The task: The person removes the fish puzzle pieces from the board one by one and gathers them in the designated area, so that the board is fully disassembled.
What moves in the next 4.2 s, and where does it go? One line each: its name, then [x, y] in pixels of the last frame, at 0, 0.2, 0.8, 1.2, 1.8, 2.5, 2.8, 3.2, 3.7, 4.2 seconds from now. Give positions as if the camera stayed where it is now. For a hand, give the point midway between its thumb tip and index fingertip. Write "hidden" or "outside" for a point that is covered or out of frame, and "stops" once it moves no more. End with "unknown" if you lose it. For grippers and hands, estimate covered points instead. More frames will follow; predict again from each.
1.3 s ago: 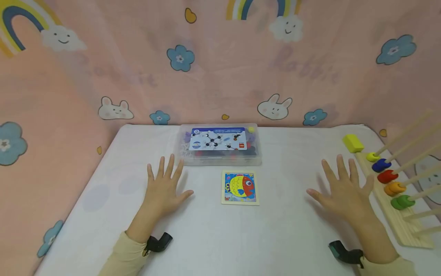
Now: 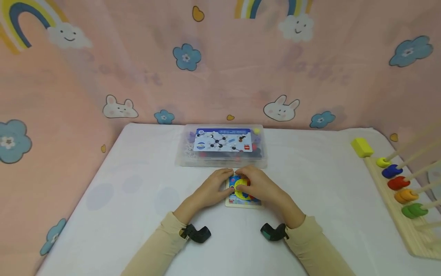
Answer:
blue corner puzzle piece with yellow tab: [234, 179] [234, 179] [235, 180] [235, 180] [235, 180] [234, 179] [235, 178] [248, 177] [276, 175] [284, 174]
right hand: [242, 180] [242, 181] [241, 181] [241, 181] [241, 180] [241, 178] [241, 178] [254, 175] [283, 173] [291, 172]

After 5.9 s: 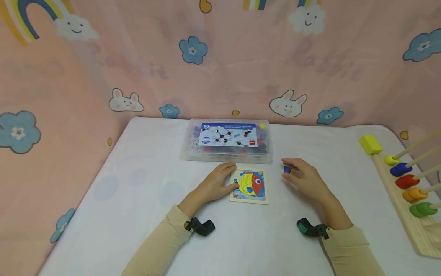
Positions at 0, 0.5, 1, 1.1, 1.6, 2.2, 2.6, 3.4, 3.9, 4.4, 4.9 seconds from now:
yellow and red fish-back puzzle piece: [249, 175] [249, 175] [249, 175] [249, 175] [248, 176] [248, 176] [248, 176] [247, 174] [254, 172] [280, 170] [300, 168]
right hand: [287, 167] [269, 173] [255, 174] [254, 173] [254, 176] [254, 176] [255, 175] [255, 173] [262, 172] [289, 170] [308, 168]

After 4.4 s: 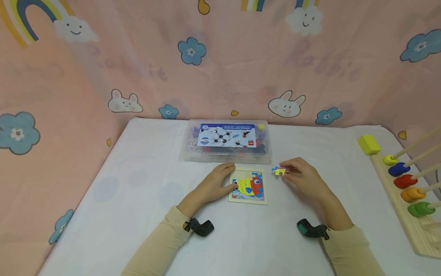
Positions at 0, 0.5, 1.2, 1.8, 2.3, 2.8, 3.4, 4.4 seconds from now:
yellow and red fish-back puzzle piece: [279, 170] [299, 168] [303, 170] stops
right hand: [288, 170] [307, 168] [312, 169] [312, 170] [313, 170] [310, 165] [288, 169] [261, 176]

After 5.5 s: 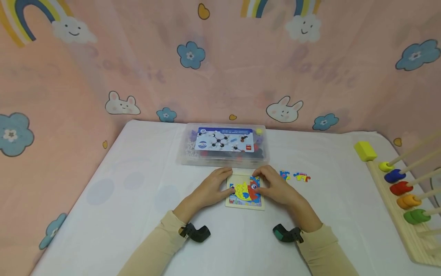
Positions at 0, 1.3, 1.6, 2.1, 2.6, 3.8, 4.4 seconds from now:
blue and red fish-eye puzzle piece: [255, 182] [263, 181] [283, 178] [313, 176] [320, 179] stops
right hand: [259, 182] [269, 179] [287, 177] [318, 174] [324, 177] [321, 173] [293, 175]

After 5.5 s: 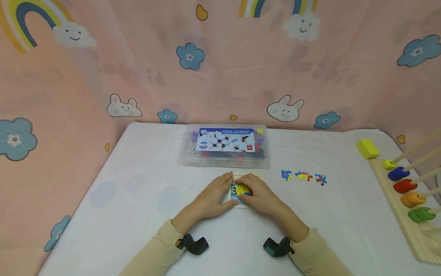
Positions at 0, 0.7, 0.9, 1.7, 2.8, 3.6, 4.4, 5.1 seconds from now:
blue and yellow fish-tail puzzle piece: [236, 189] [236, 189] [236, 190] [237, 189] [284, 188] [289, 189] stops
right hand: [241, 188] [241, 188] [241, 188] [243, 187] [288, 186] [292, 189] [293, 186] [281, 187]

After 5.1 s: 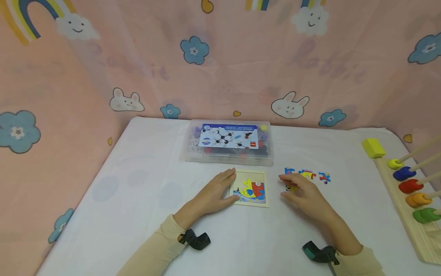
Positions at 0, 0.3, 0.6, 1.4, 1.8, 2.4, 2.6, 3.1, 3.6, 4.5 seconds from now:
yellow fish-body puzzle piece with blue fin: [249, 187] [249, 187] [249, 187] [248, 187] [248, 186] [248, 186] [248, 186] [248, 186] [253, 183] [303, 186]
right hand: [284, 184] [275, 184] [260, 184] [254, 185] [254, 185] [255, 183] [256, 183] [255, 182] [261, 180] [310, 183]

